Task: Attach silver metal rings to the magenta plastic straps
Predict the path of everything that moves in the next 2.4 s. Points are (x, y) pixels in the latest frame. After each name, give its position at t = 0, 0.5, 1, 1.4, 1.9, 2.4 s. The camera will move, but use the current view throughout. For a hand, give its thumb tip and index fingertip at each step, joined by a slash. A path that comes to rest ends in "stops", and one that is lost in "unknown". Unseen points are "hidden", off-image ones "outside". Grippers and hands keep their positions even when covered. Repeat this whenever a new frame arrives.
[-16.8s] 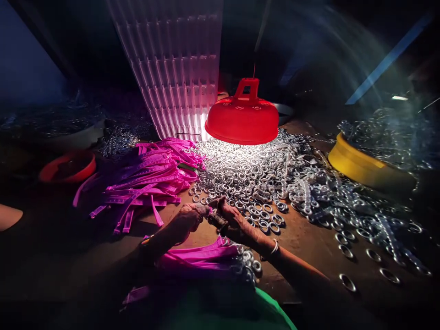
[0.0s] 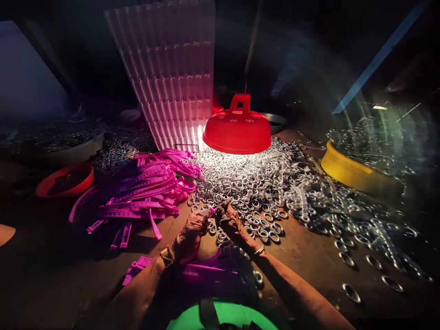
magenta plastic strap: (210, 213) (200, 221) (190, 248) (172, 256) (170, 264) (161, 265)
silver metal ring: (219, 212) (217, 217) (221, 226) hidden hidden hidden
left hand: (204, 209)/(212, 220) (218, 212)/(217, 219) (222, 221)/(212, 232) (232, 272)/(227, 292) (233, 273)/(223, 292) (225, 248)/(226, 256)
right hand: (222, 209)/(214, 210) (218, 211)/(218, 218) (217, 240)/(218, 228) (229, 294)/(226, 277) (221, 286)/(217, 285) (243, 217)/(237, 212)

